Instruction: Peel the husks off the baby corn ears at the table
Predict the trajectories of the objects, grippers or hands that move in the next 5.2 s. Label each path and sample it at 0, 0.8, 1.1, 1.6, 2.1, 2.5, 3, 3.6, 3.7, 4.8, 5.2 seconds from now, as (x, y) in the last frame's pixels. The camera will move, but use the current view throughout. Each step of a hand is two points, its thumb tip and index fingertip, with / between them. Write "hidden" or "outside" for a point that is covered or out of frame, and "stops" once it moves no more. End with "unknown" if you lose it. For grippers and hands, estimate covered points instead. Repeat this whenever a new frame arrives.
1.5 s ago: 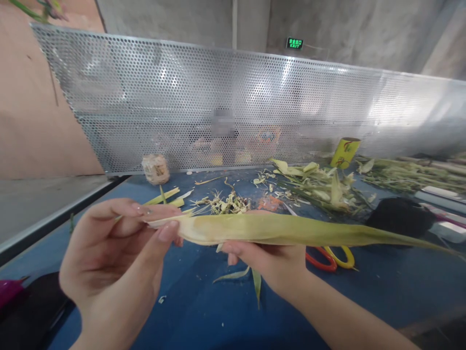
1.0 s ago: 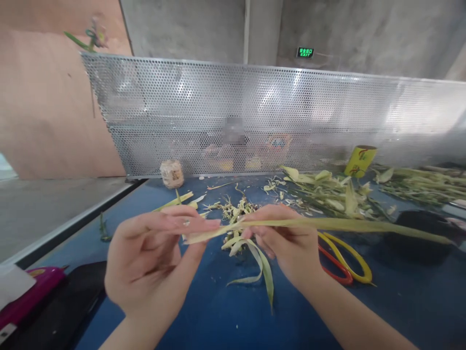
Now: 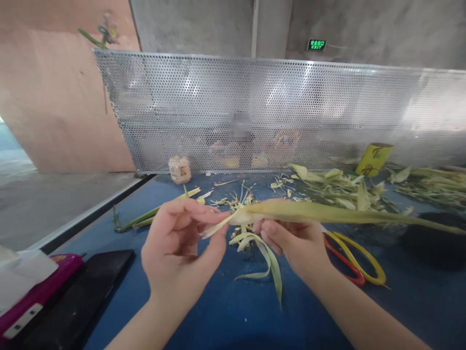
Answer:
long pale green corn husk: (309, 211) (244, 182) (234, 183) (236, 185) (235, 200) (235, 197) (235, 186) (226, 190) (225, 191) (227, 191) (222, 188)
left hand: (226, 223)/(208, 216) (241, 224)/(227, 209) (240, 225)/(227, 211) (240, 228)/(228, 209) (240, 235)/(229, 210) (242, 229)/(230, 211) (238, 230)/(224, 208) (237, 234)/(226, 209) (238, 235)/(229, 209) (239, 235)/(231, 214) (243, 231)/(229, 208)
right hand: (259, 222)/(256, 224) (243, 221)/(244, 223) (243, 226)/(243, 230) (241, 226)/(244, 232) (241, 232)/(246, 237) (242, 226)/(249, 233) (238, 231)/(244, 231) (242, 232)/(242, 233) (243, 233)/(244, 235) (243, 230)/(248, 237) (243, 226)/(249, 239)

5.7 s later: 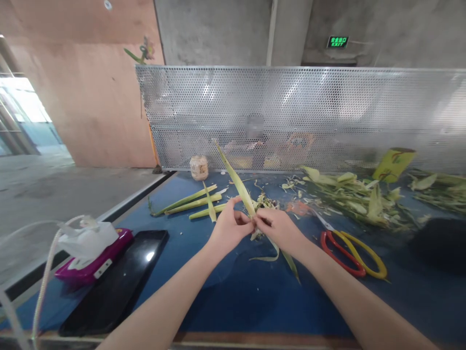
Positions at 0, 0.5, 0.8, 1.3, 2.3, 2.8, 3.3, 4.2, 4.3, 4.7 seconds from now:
long pale green corn husk: (240, 185) (236, 184) (240, 189) (237, 185) (242, 188) (236, 190) (238, 193) (245, 191) stops
left hand: (256, 224)/(244, 201) (255, 224)/(241, 199) (256, 226)/(241, 195) (251, 214)/(234, 191) (253, 223)/(235, 188) (251, 222)/(224, 187) (253, 223)/(225, 192) (257, 225)/(241, 192) (258, 223)/(241, 192) (254, 223)/(238, 190)

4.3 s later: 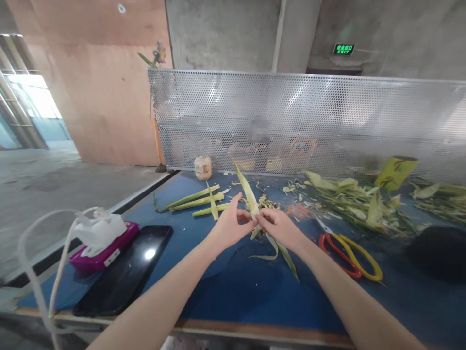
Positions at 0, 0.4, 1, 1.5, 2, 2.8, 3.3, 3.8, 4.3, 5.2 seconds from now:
long pale green corn husk: (248, 193) (246, 192) (250, 186) (253, 187) (270, 255) (252, 199) (247, 202) (252, 205) (251, 205) (256, 209)
left hand: (259, 222)/(244, 192) (255, 222)/(241, 189) (256, 217)/(238, 187) (254, 218)/(234, 187) (252, 219)/(236, 185) (250, 209)/(240, 190) (255, 223)/(244, 194) (253, 228)/(245, 195) (253, 224)/(245, 191) (254, 220)/(242, 189)

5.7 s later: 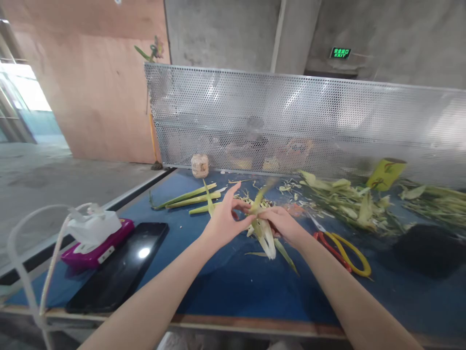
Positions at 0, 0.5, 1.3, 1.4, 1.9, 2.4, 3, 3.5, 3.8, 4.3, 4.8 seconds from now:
long pale green corn husk: (259, 220) (253, 215) (269, 207) (271, 203) (332, 199) (275, 208) (269, 203) (264, 212) (261, 218) (261, 219) (253, 210)
narrow green husk strip: hidden hidden hidden hidden (239, 226) (251, 226) (252, 250) (239, 283) (239, 283) (231, 280) (242, 260)
left hand: (253, 216)/(241, 183) (250, 215)/(241, 188) (239, 211)/(233, 185) (236, 209)/(229, 186) (230, 204)/(221, 186) (238, 207)/(250, 193) (245, 226)/(259, 202) (233, 213)/(237, 196) (244, 218)/(229, 205) (239, 225)/(231, 205) (243, 202)/(235, 191)
right hand: (259, 217)/(266, 225) (253, 212)/(255, 223) (272, 205)/(282, 216) (278, 202)/(289, 213) (332, 187)/(335, 199) (270, 199)/(270, 207) (276, 193)/(275, 198) (267, 210)/(259, 205) (267, 213)/(254, 210) (260, 212)/(256, 213) (258, 224)/(252, 199)

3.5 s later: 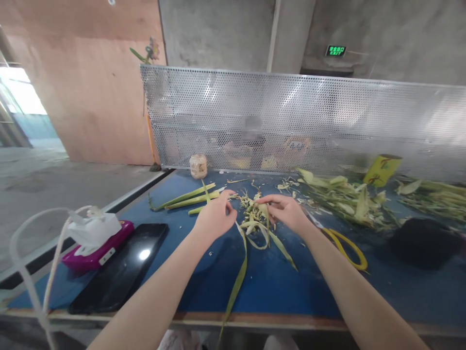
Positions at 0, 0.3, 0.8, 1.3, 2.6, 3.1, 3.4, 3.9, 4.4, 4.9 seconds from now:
long pale green corn husk: (262, 210) (259, 216) (259, 217) (250, 209) (239, 254) (241, 261) (239, 259) (232, 257) (232, 257) (235, 254)
green corn husk with curled strip: (281, 247) (281, 247) (281, 247) (281, 247) (281, 247) (281, 247) (281, 247) (281, 247) (286, 255) (262, 244)
narrow green husk strip: (239, 280) (239, 280) (230, 278) (241, 257) hidden hidden hidden hidden hidden hidden
left hand: (231, 212)/(235, 196) (243, 217)/(228, 205) (237, 224)/(230, 205) (241, 201)/(233, 191) (246, 208)/(240, 199) (250, 213)/(245, 203) (251, 212)/(246, 203) (241, 208)/(235, 202) stops
right hand: (264, 209)/(257, 204) (265, 211)/(252, 209) (258, 211)/(254, 212) (256, 222)/(250, 198) (250, 216)/(252, 200) (253, 219)/(251, 201) (253, 217)/(252, 199) (250, 231)/(247, 225) (247, 224)/(249, 223) (256, 204)/(258, 204)

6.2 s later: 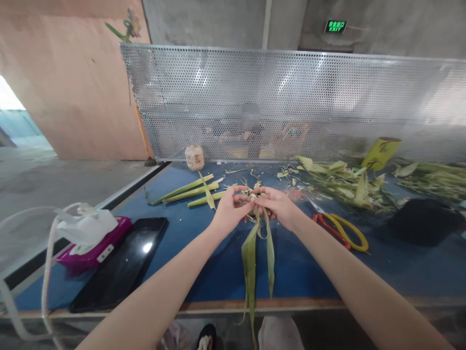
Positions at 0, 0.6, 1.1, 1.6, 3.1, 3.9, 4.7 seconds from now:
long pale green corn husk: (249, 255) (244, 252) (245, 248) (246, 248) (241, 238) (248, 255) (253, 255)
green corn husk with curled strip: (270, 248) (257, 249) (255, 241) (258, 241) (263, 247) (240, 244) (247, 234)
left hand: (258, 202)/(248, 191) (259, 207)/(252, 190) (253, 199)/(246, 187) (256, 200)/(248, 188) (245, 193)/(234, 186) (253, 199)/(245, 191) (250, 198)/(240, 189)
right hand: (252, 198)/(252, 194) (253, 203)/(252, 202) (255, 202)/(255, 199) (256, 200)/(259, 202) (278, 189)/(277, 191) (251, 205)/(257, 201) (254, 200)/(259, 197)

